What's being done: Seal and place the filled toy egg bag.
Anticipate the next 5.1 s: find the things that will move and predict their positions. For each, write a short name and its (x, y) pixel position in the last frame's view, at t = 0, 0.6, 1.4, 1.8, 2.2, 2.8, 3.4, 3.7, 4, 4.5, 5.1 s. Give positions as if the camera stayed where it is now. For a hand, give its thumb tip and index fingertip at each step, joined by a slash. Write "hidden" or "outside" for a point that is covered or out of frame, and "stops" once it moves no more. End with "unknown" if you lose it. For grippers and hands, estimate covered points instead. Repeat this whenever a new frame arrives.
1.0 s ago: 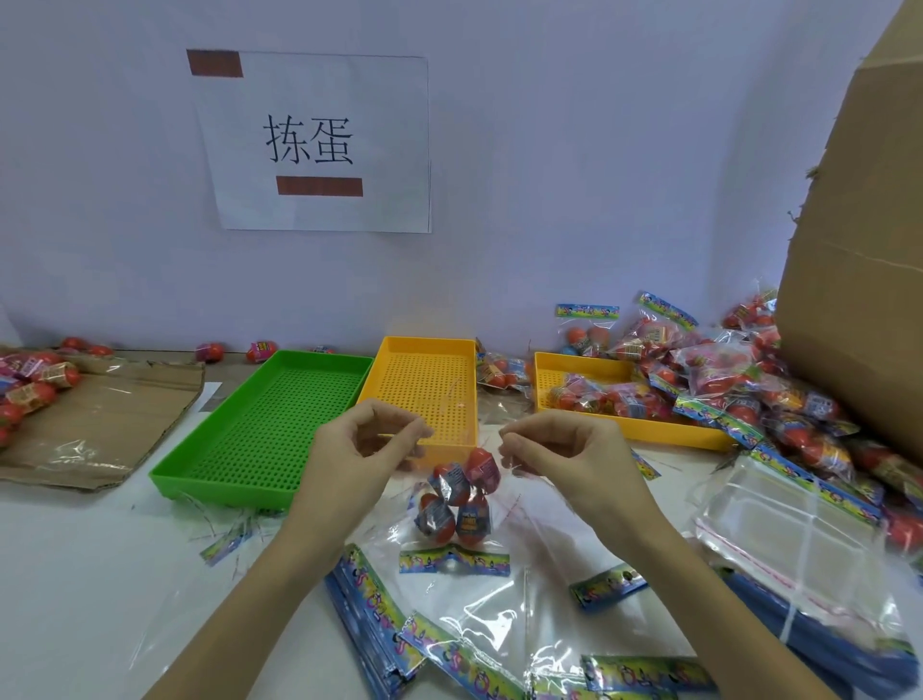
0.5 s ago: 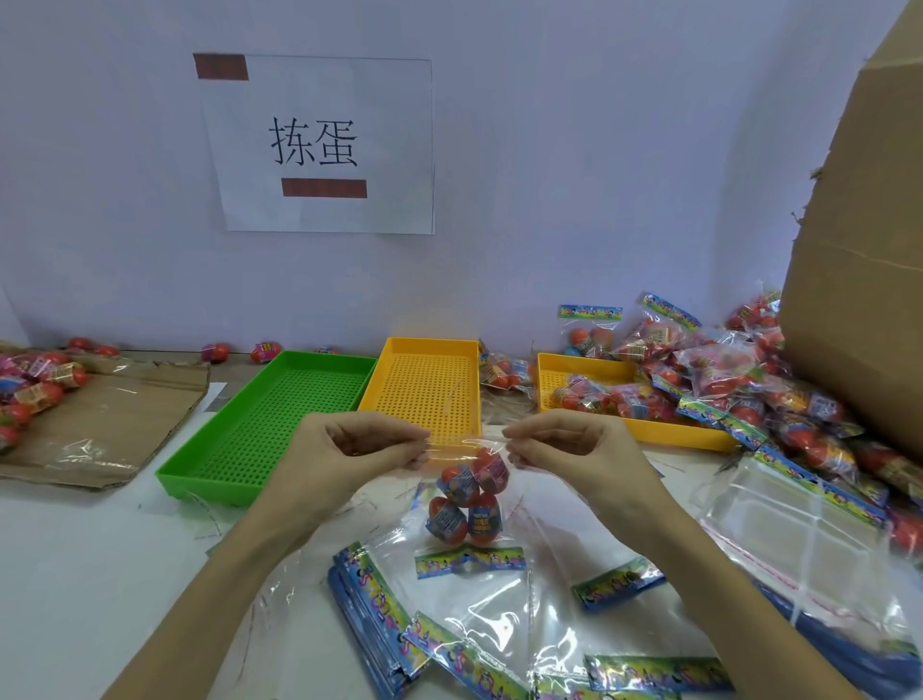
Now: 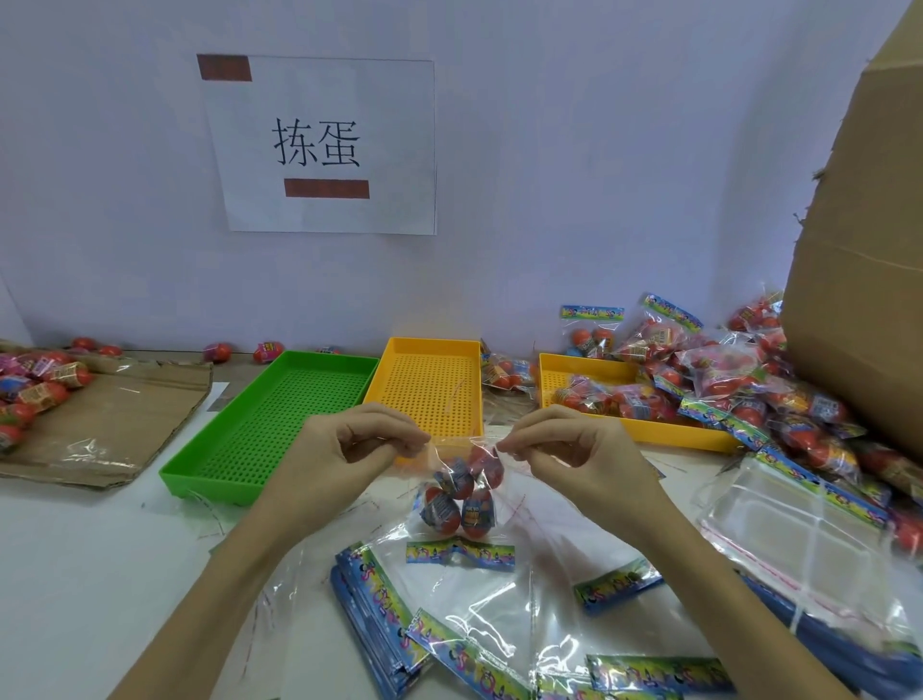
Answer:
clear bag of red toy eggs: (461, 502) (454, 496) (431, 458) (456, 464) (474, 470) (476, 484) (440, 397) (478, 414) (472, 462) (466, 481) (476, 478)
left hand: (396, 449)/(422, 443) (420, 456)/(423, 426) (407, 395)/(409, 395) (411, 411)/(418, 410) (432, 401)/(449, 422) (441, 434)/(455, 442) (414, 419)/(423, 428) (459, 437)/(443, 440) (456, 406)/(453, 427) (437, 415)/(448, 438) (441, 409)/(455, 420)
right hand: (526, 455)/(505, 443) (533, 449)/(499, 442) (489, 438)/(476, 438) (513, 427)/(507, 437) (520, 423)/(516, 437) (515, 427)/(512, 442) (471, 435)/(456, 436) (521, 407)/(488, 439) (507, 437)/(501, 470) (510, 455)/(514, 486) (506, 434)/(518, 495)

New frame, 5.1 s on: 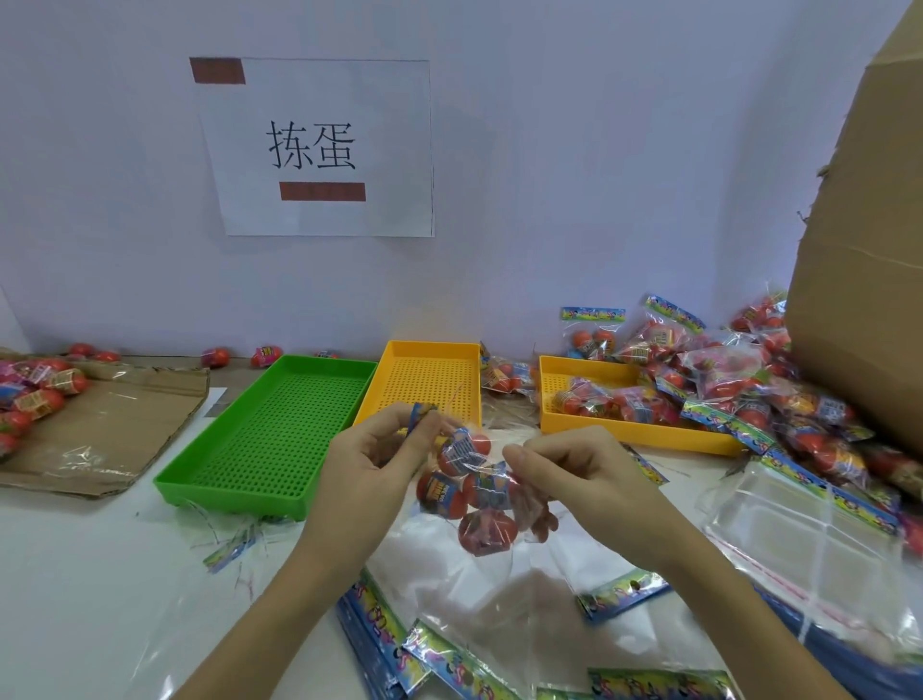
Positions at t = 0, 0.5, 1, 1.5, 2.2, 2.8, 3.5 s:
clear bag of red toy eggs: (473, 486) (441, 496) (492, 436) (501, 449) (496, 411) (457, 430) (672, 347)
left hand: (436, 416)/(452, 427) (435, 407)/(459, 418) (413, 393)/(452, 435) (470, 494)/(471, 477) (517, 500)/(511, 451) (520, 535)/(516, 546) (418, 467)/(418, 420)
right hand: (503, 441)/(516, 504) (463, 461)/(427, 500) (484, 442)/(471, 435) (535, 408)/(511, 429) (537, 415)/(522, 415) (498, 429)/(479, 419) (697, 326)/(688, 331)

